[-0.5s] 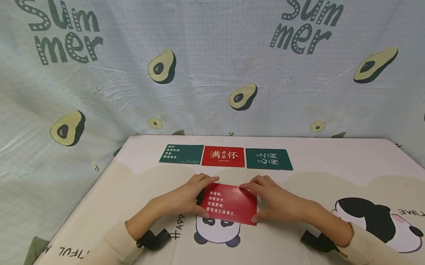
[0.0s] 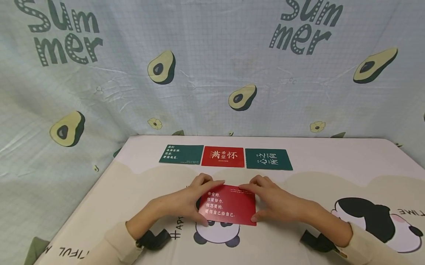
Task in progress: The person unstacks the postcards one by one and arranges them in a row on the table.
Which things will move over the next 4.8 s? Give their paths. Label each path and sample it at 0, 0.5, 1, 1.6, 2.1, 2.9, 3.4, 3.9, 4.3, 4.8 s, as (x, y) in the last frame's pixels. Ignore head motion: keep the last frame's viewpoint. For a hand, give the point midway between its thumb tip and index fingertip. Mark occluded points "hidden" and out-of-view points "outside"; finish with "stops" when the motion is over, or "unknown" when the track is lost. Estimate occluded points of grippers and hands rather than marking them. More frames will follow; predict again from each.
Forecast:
red postcard with lines of white text: (228, 205) (230, 194) (240, 186) (258, 173) (279, 161) (310, 155) (314, 158) (315, 161) stops
left hand: (215, 202) (215, 190) (225, 185) (241, 173) (257, 160) (288, 154) (292, 157) stops
right hand: (242, 204) (243, 200) (251, 191) (270, 178) (291, 165) (320, 159) (323, 160) (322, 163) stops

